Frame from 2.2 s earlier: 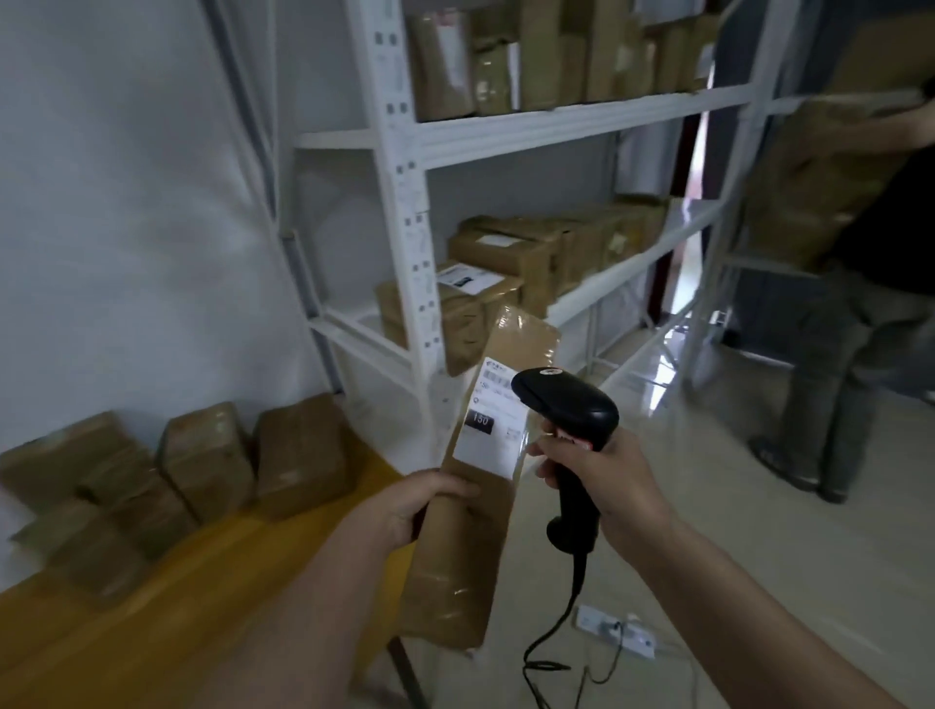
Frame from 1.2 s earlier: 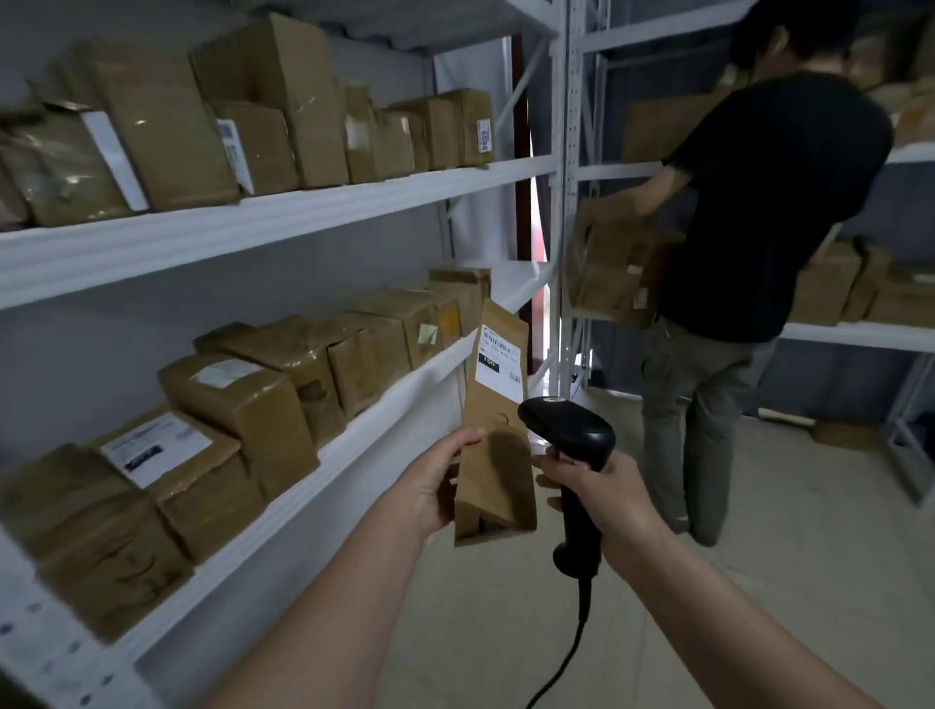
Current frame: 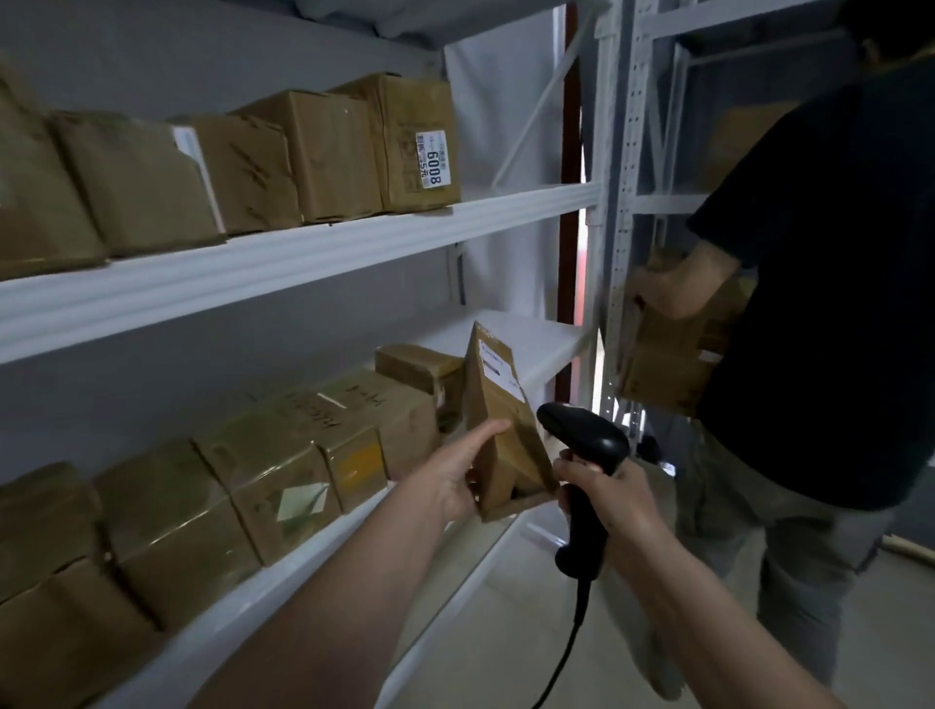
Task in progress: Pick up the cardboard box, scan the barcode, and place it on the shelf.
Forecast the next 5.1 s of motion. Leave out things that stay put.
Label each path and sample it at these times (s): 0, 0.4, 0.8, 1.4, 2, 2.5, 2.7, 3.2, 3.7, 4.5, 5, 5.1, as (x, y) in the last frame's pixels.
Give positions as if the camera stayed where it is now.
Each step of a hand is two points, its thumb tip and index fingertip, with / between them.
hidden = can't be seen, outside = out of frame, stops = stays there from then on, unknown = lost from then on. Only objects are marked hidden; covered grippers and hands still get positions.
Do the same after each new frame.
black handheld barcode scanner: (587, 471) (609, 404) (593, 398) (497, 449) outside hidden hidden hidden hidden hidden hidden hidden
long triangular cardboard box: (503, 427) (526, 359) (499, 362) (485, 380) hidden hidden hidden hidden hidden hidden hidden hidden
left hand: (527, 425)/(504, 441) (568, 362)/(550, 406) (522, 360)/(518, 393) (454, 502)/(455, 496) outside unknown
right hand: (553, 470)/(559, 458) (586, 407)/(589, 400) (570, 401)/(571, 396) (475, 464)/(474, 455) outside unknown

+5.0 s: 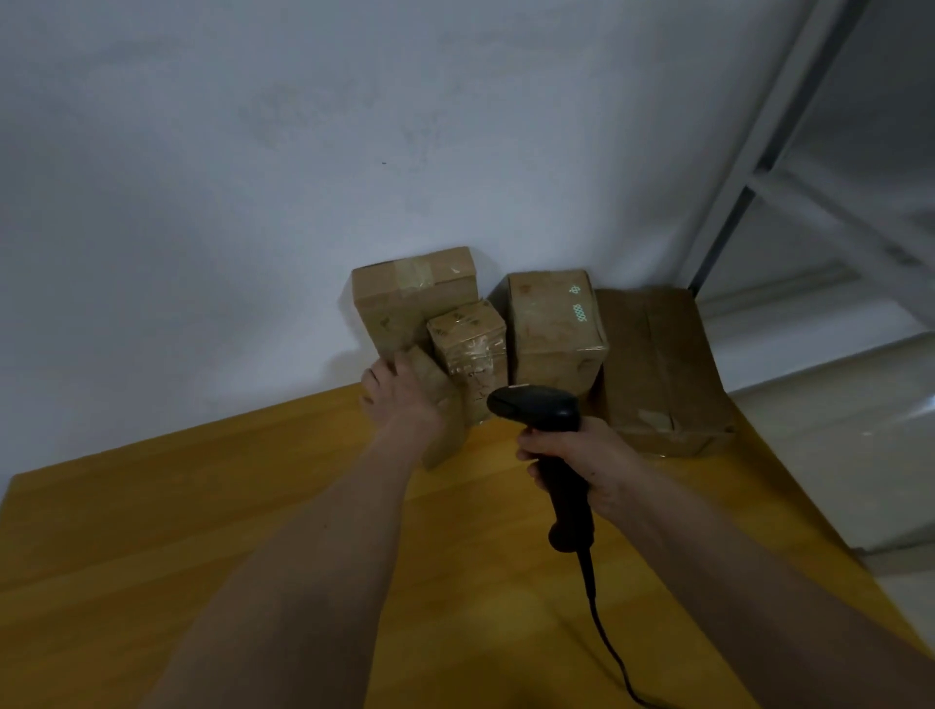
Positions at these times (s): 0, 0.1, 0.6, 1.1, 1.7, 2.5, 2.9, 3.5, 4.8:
black handheld barcode scanner: (555, 449) (558, 450) (579, 470) (616, 479) (626, 501) (635, 463) (657, 447) (685, 481) outside
small yellow-taped box labeled 220: (434, 405) (434, 411) (482, 482) (487, 502) (498, 497) (539, 449) (548, 437) (484, 356) outside
left hand: (438, 422)/(396, 355) (435, 427)/(395, 366) (462, 514)/(496, 425) (506, 527)/(485, 432) (530, 539)/(463, 447) (557, 514)/(518, 481) (586, 512)/(554, 472) (548, 471)/(456, 361) outside
right hand: (515, 449)/(518, 443) (518, 448)/(522, 444) (542, 467)/(543, 459) (576, 474)/(575, 468) (586, 504)/(586, 500) (589, 467)/(606, 448) (613, 479)/(615, 437) (622, 495)/(648, 477) outside

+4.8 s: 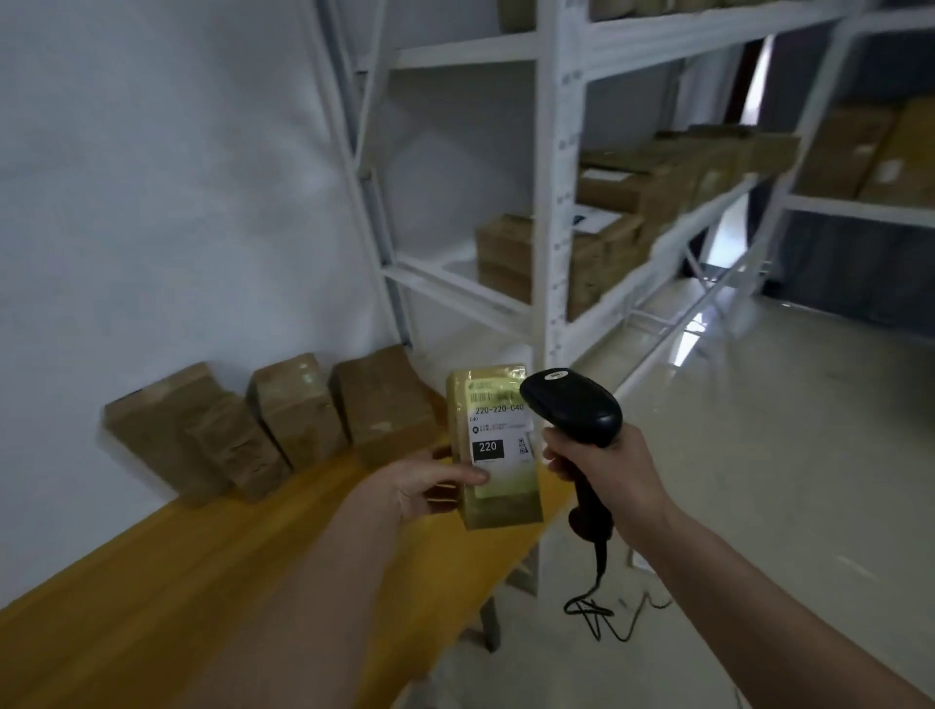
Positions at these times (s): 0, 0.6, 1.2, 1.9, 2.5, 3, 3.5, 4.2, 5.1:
black handheld barcode scanner: (579, 433) outside outside (894, 183) outside outside (891, 106) (792, 142) (794, 110)
small yellow-taped box labeled 220: (494, 446) (732, 432) (785, 307) (780, 200) (859, 129) (912, 111) (842, 105) (757, 132) (795, 105)
left hand: (493, 489)/(484, 463) (757, 472)/(700, 448) (802, 312)/(762, 326) (790, 204)/(767, 217) (882, 120)/(835, 144) outside/(880, 132) (860, 94)/(822, 108) (775, 128)/(751, 128) (760, 115)/(780, 119)
right hand: (545, 438)/(550, 435) (927, 446)/outside (928, 299)/outside (868, 185)/(870, 182) (929, 119)/(934, 108) outside (872, 108)/(878, 101) (781, 143)/(781, 144) (786, 115)/(792, 110)

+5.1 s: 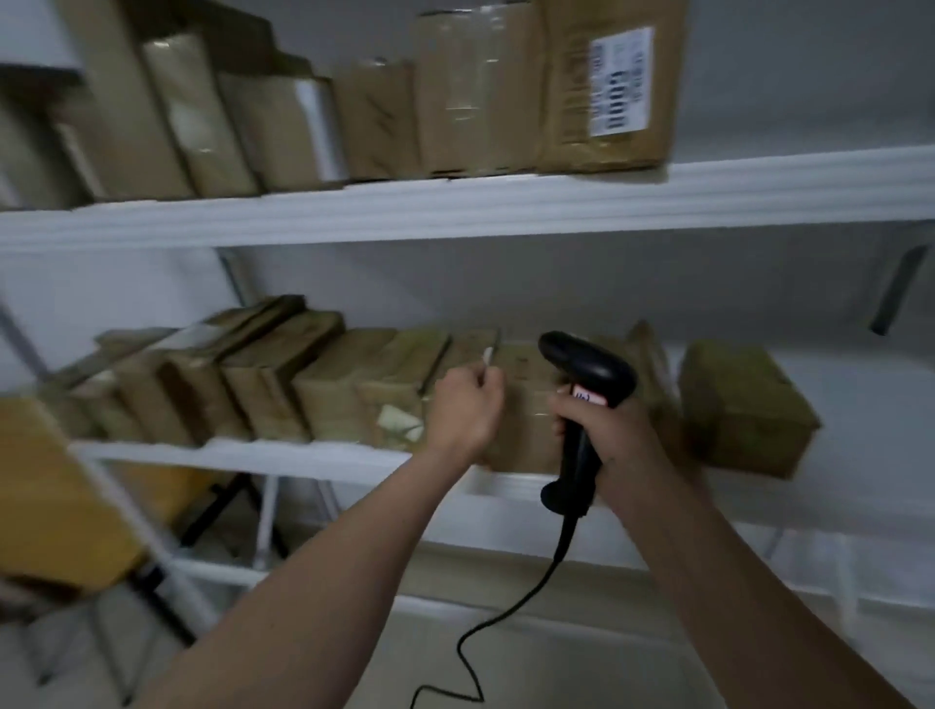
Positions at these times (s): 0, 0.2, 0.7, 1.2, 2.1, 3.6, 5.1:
black handheld barcode scanner: (583, 406) (395, 454) (5, 640) outside outside (170, 428) (129, 444)
large cardboard box labeled 4-2-3: (81, 411) (81, 411) (81, 411) (81, 411) (81, 411) (197, 413) (142, 448)
left hand: (489, 374)/(488, 402) (283, 441)/(263, 473) outside outside outside (143, 421)/(155, 408) (64, 450)/(110, 442)
right hand: (542, 405)/(551, 403) (357, 458)/(363, 448) outside outside outside (164, 420)/(174, 423) (125, 436)/(134, 437)

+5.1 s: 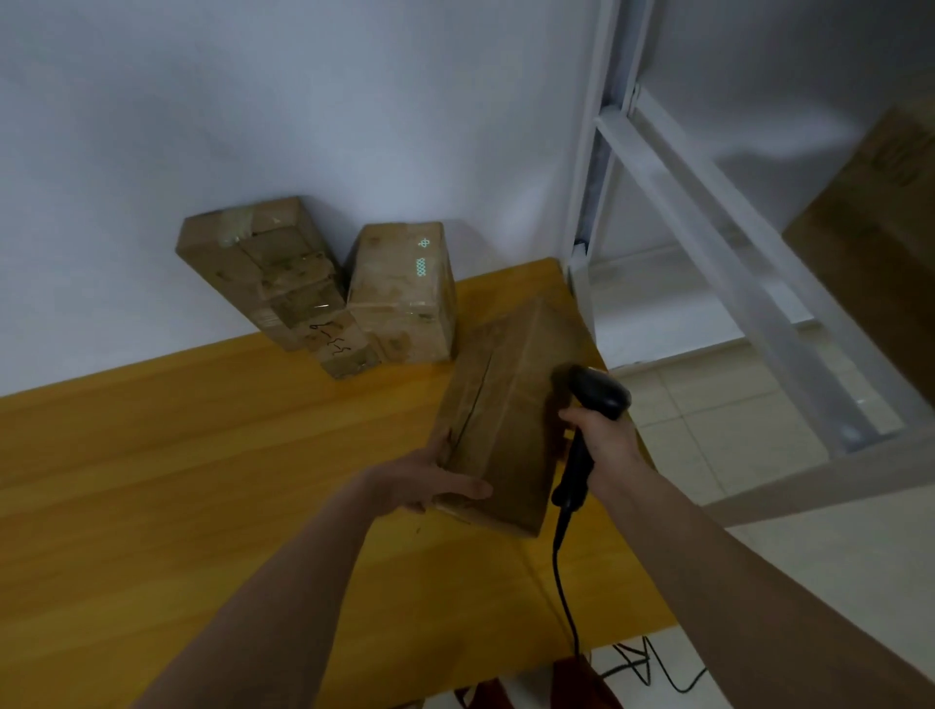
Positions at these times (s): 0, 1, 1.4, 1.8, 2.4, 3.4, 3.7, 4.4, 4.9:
black handheld barcode scanner: (587, 424) (582, 409) (569, 397) (520, 350) (498, 390) hidden hidden hidden hidden
large cardboard box labeled 4-2-3: (508, 417) (485, 424) (464, 443) (395, 359) (375, 373) outside outside hidden hidden
left hand: (494, 493)/(449, 433) (440, 487)/(437, 431) (441, 462)/(400, 391) (373, 408)/(332, 335) (350, 420)/(317, 335) outside/(680, 635) outside unknown
right hand: (551, 415)/(566, 409) (536, 408)/(546, 395) (520, 404)/(528, 386) (469, 352)/(478, 352) (440, 394)/(441, 390) outside unknown

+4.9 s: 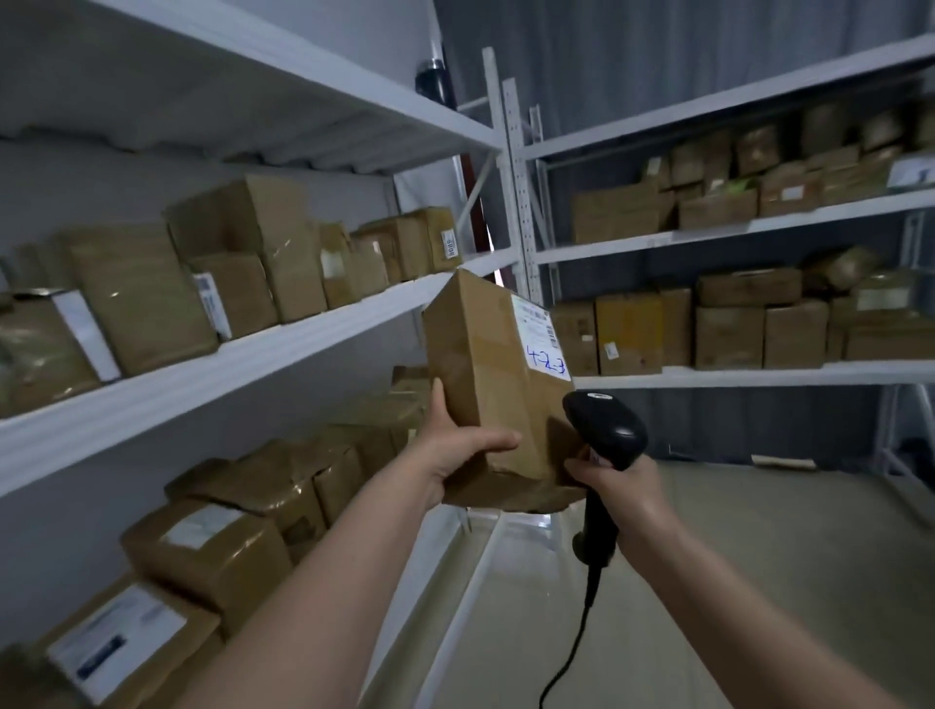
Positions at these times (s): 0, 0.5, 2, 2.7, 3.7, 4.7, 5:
black handheld barcode scanner: (603, 458) (572, 338) (500, 262) (443, 376) outside outside outside
large cardboard box labeled 4-2-3: (501, 395) (507, 282) (481, 223) (481, 235) hidden hidden hidden
left hand: (534, 433)/(448, 376) (501, 280)/(454, 269) (464, 232)/(456, 189) (391, 411)/(394, 402) unknown
right hand: (565, 468)/(575, 452) (533, 343)/(550, 319) (488, 253)/(485, 253) (427, 384)/(423, 386) outside outside outside

